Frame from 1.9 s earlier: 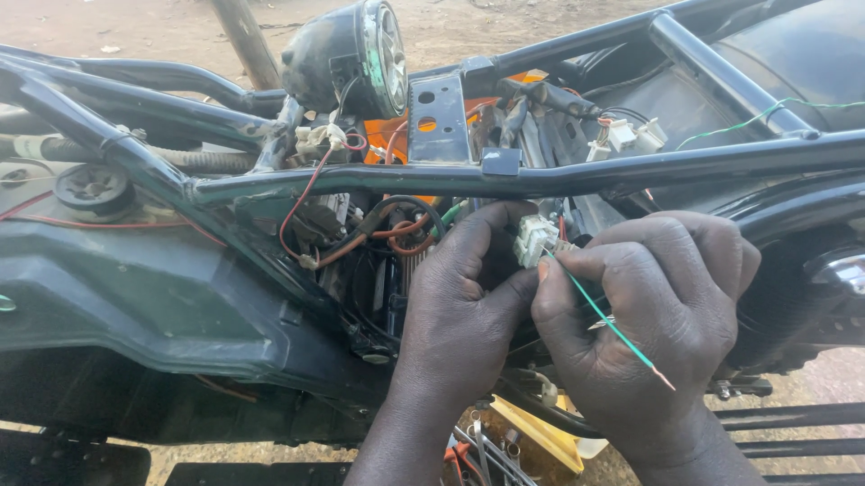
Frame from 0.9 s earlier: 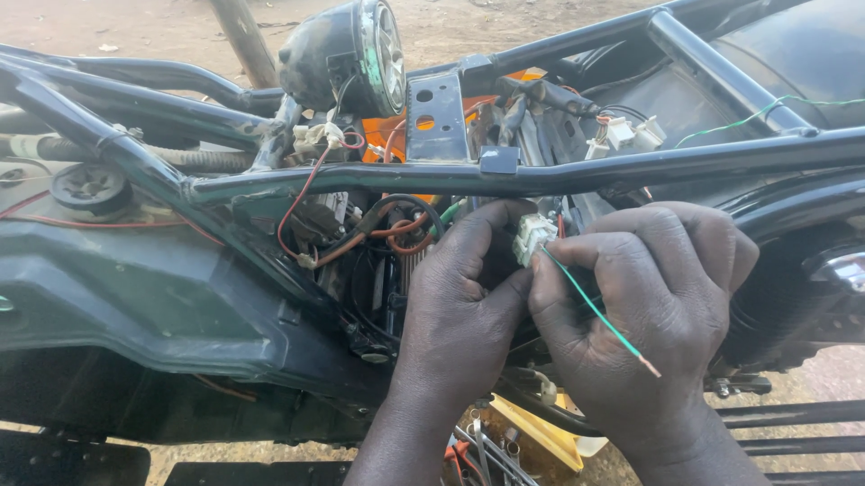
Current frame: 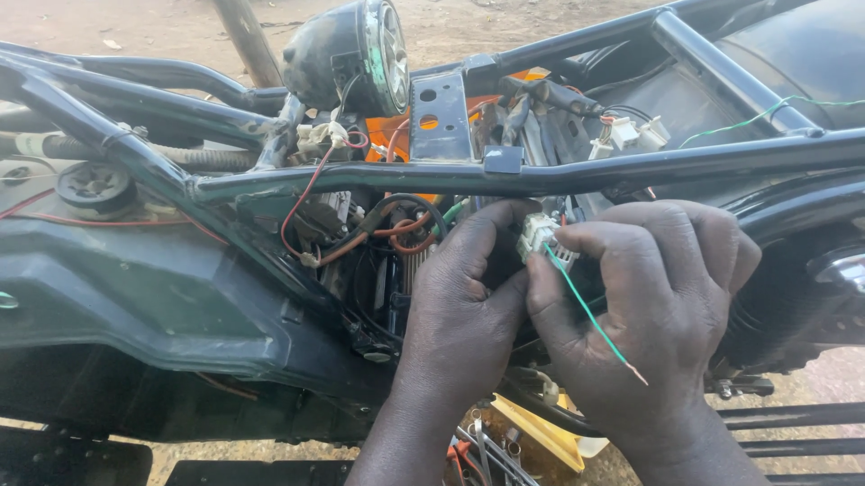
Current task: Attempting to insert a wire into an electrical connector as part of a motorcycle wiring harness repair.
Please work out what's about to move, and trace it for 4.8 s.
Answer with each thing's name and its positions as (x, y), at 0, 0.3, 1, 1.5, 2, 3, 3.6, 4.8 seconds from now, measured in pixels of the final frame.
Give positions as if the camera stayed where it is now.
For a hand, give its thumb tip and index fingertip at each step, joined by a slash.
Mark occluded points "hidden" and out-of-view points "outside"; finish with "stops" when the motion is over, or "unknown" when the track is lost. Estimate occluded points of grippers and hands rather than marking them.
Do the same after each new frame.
short green wire with stripped ends: (592, 319) (609, 309) (610, 322) (609, 319) (605, 316) (604, 315) (604, 316) (585, 320)
right hand: (536, 245)/(561, 258) (551, 238)/(563, 262) (554, 245)/(578, 288) (554, 253)/(574, 279) (548, 250)/(568, 278) (551, 248)/(568, 275) (542, 238)/(564, 275) (536, 250)/(559, 254)

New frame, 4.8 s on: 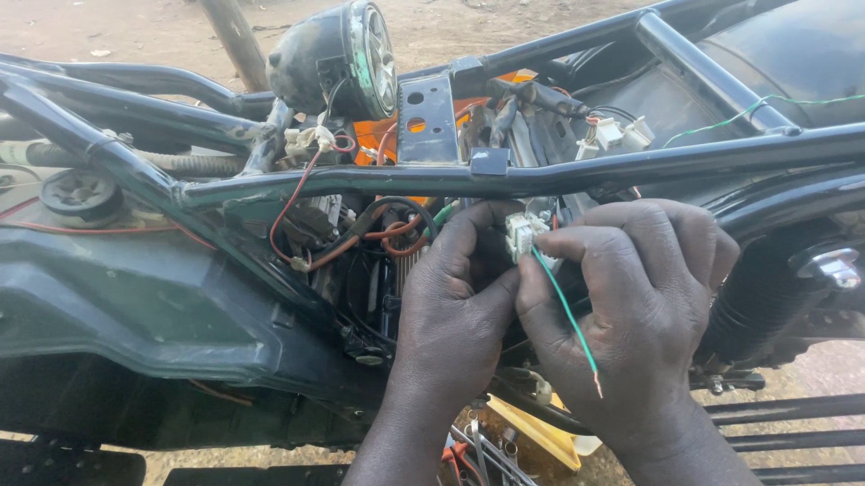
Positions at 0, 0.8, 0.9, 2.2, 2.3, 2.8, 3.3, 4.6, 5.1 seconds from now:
short green wire with stripped ends: (572, 320) (609, 328) (606, 325) (592, 314) (591, 315) (596, 308) (591, 310) (567, 319) (609, 336)
right hand: (522, 251)/(545, 255) (547, 261)/(562, 280) (545, 262)/(560, 278) (528, 245)/(543, 258) (531, 244)/(542, 260) (529, 241)/(553, 267) (532, 242)/(543, 267) (523, 254)/(541, 256) (552, 263)/(568, 277)

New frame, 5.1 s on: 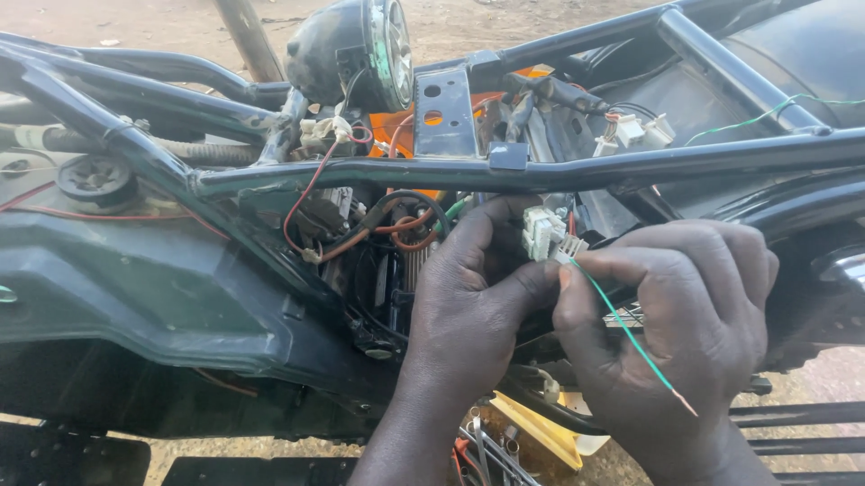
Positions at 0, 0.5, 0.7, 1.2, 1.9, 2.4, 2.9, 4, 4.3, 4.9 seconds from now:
short green wire with stripped ends: (629, 333) (612, 319) (609, 316) (614, 309) (608, 301) (606, 304) (601, 314) (618, 313) (603, 300) (592, 304)
left hand: (563, 263)/(547, 201) (559, 267)/(547, 206) (556, 267)/(547, 206) (553, 264)/(546, 207) (549, 265)/(547, 208) (551, 261)/(548, 205) (546, 266)/(549, 205) (550, 266)/(546, 202) (548, 264)/(550, 202) (546, 260)/(550, 203)
right hand: (572, 259)/(588, 273) (559, 246)/(574, 265) (558, 244)/(573, 264) (551, 240)/(572, 263) (549, 238)/(571, 266) (546, 241)/(575, 263) (554, 242)/(567, 258) (555, 244)/(571, 268) (546, 240)/(570, 268) (539, 242)/(566, 260)

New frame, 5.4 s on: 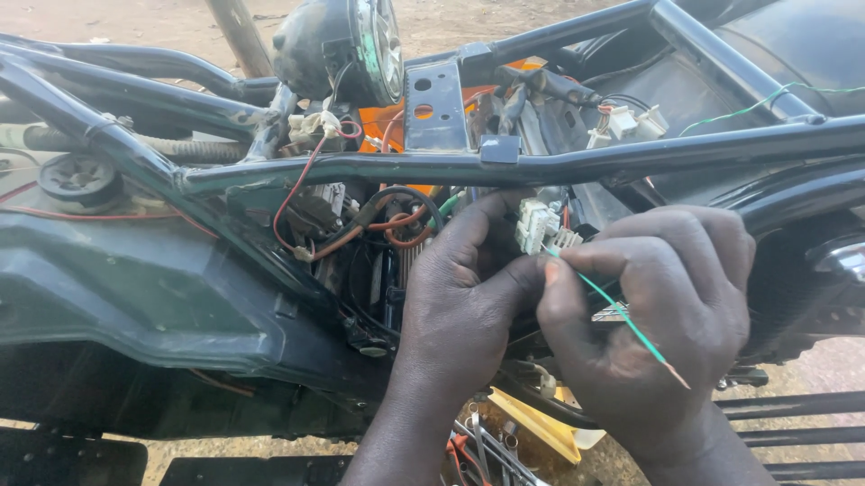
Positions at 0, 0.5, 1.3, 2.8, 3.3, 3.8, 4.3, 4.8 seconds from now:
short green wire with stripped ends: (622, 315) (620, 310) (608, 300) (592, 300) (593, 301) (578, 309) (603, 301) (602, 299)
right hand: (559, 251)/(575, 268) (562, 250)/(576, 269) (549, 243)/(567, 264) (534, 235)/(557, 254) (536, 239)/(560, 267) (529, 242)/(557, 256) (548, 238)/(554, 247) (549, 238)/(560, 265)

